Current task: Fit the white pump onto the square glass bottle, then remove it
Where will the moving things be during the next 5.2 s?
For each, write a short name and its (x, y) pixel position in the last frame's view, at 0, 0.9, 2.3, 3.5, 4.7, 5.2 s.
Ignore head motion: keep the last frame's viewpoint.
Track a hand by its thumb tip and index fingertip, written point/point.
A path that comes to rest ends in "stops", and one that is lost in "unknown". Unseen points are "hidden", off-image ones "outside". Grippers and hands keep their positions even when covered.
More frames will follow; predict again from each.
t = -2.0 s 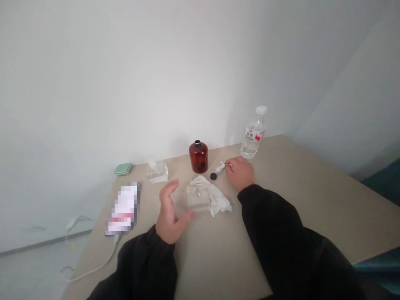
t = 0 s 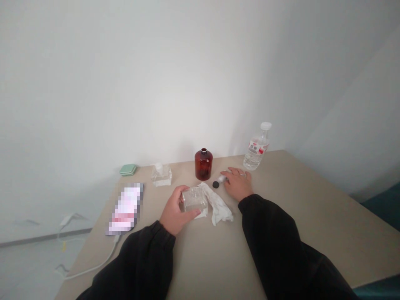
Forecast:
white pump dispenser head: (223, 178) hidden (198, 194) stops
left hand: (198, 210)/(189, 190) (202, 213)/(193, 191) (204, 217)/(197, 193) stops

